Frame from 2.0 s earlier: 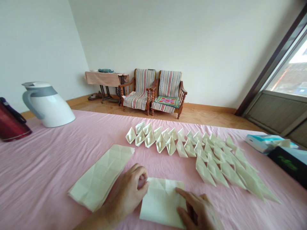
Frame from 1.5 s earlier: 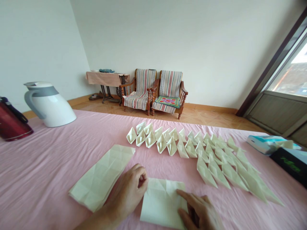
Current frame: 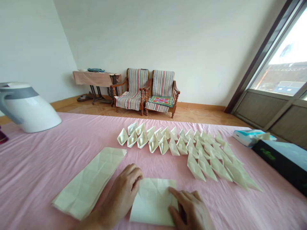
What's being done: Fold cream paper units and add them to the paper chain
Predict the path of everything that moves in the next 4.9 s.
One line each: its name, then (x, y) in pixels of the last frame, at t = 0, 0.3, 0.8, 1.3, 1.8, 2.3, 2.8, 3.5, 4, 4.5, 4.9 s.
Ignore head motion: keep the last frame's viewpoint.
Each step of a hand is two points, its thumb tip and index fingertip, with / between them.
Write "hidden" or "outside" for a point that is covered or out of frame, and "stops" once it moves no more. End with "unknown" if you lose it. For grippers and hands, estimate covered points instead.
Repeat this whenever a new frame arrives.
left hand: (135, 180)/(142, 185) (138, 183)/(144, 190) (138, 184)/(144, 192) (138, 190)/(144, 195) (139, 201)/(144, 192) (140, 199)/(142, 201) (137, 201)/(141, 202) (137, 199)/(144, 200) (138, 199)/(144, 201) (138, 202)/(141, 202) (135, 202)/(144, 197)
right hand: (173, 206)/(168, 191) (173, 205)/(166, 191) (174, 206)/(167, 191) (174, 205)/(169, 186) (177, 196)/(175, 182) (178, 192)/(176, 191) (175, 190)/(175, 187) (172, 190)/(171, 188) (167, 189)/(172, 199) (164, 187)/(171, 199) (164, 189)/(171, 199)

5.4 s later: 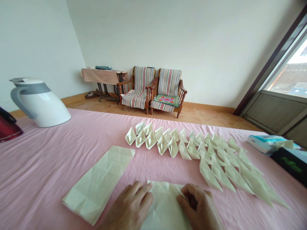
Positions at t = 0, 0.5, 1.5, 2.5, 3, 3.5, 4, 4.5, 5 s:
left hand: (147, 207)/(154, 201) (144, 206)/(157, 194) (154, 208)/(159, 199) (150, 209)/(159, 200) (149, 210)/(157, 196) (152, 211)/(157, 201) (150, 208)/(158, 199) (150, 204)/(158, 200) (146, 219)/(158, 197)
right hand: (176, 193)/(184, 206) (180, 192)/(184, 199) (185, 190)/(190, 205) (185, 193)/(190, 204) (187, 193)/(188, 197) outside/(168, 200) outside/(153, 220) outside/(141, 228) outside/(148, 224)

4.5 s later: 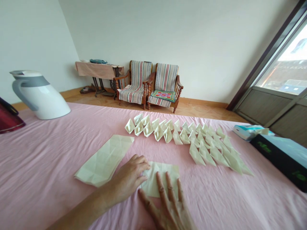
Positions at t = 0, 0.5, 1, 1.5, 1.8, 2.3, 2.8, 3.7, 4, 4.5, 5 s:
folded cream paper boat: (197, 155) (197, 155) (197, 155) (197, 155) (197, 154) (198, 157) (255, 178) (261, 192) stops
left hand: (147, 177)/(153, 173) (144, 186)/(153, 171) (142, 187)/(153, 171) (148, 184)/(152, 172) (146, 183)/(151, 172) (147, 184)/(152, 171) (146, 182)/(151, 171) (146, 182)/(151, 171) (149, 184)/(151, 170) (144, 188)/(152, 172) (142, 188)/(152, 170)
right hand: (144, 224)/(140, 190) (151, 204)/(146, 189) (170, 206)/(163, 189) (203, 178)/(201, 180) (204, 166)/(200, 160) (211, 173)/(206, 177) (269, 195)/(265, 202) (273, 196)/(269, 186) (192, 185)/(188, 170) (152, 200)/(149, 185) (175, 209)/(177, 183)

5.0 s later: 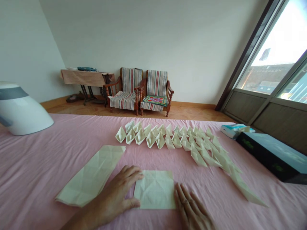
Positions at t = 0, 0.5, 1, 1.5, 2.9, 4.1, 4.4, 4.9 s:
cream paper sheet: (155, 189) (154, 185) (153, 188) (155, 188) (163, 182) (165, 179) stops
left hand: (135, 202)/(146, 180) (133, 198)/(144, 178) (133, 199)/(142, 177) (141, 203)/(149, 194) (155, 195)/(161, 196) (155, 189)/(155, 195) (152, 188)/(155, 179) (150, 186)/(153, 181)
right hand: (171, 220)/(171, 190) (135, 212)/(144, 174) (163, 195)/(172, 170) (179, 215)/(166, 185) (179, 200)/(167, 189) (171, 191)/(166, 182) (171, 185)/(168, 179) (170, 180)/(175, 162)

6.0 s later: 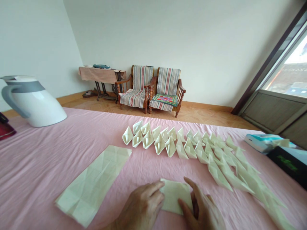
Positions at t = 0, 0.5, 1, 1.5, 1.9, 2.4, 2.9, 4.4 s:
left hand: (159, 198)/(167, 202) (159, 202)/(163, 206) (156, 201)/(167, 196) (155, 194)/(166, 183) (160, 199)/(166, 196) (160, 204)/(165, 195) (158, 202)/(167, 191) (167, 211)/(170, 220)
right hand: (182, 197)/(184, 180) (187, 192)/(189, 178) (184, 212)/(177, 198) (168, 227)/(158, 205) outside/(163, 207) (191, 228)/(195, 206) outside/(168, 190) (189, 197)/(180, 199)

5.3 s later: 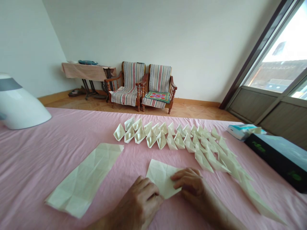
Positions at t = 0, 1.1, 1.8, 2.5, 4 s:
left hand: (162, 207)/(162, 209) (161, 210)/(164, 211) (161, 209)/(169, 203) (164, 209)/(174, 200) (156, 205)/(169, 198)
right hand: (177, 188)/(175, 192) (172, 180)/(173, 183) (172, 180)/(173, 182) (172, 179)/(174, 181) (177, 199)/(166, 186)

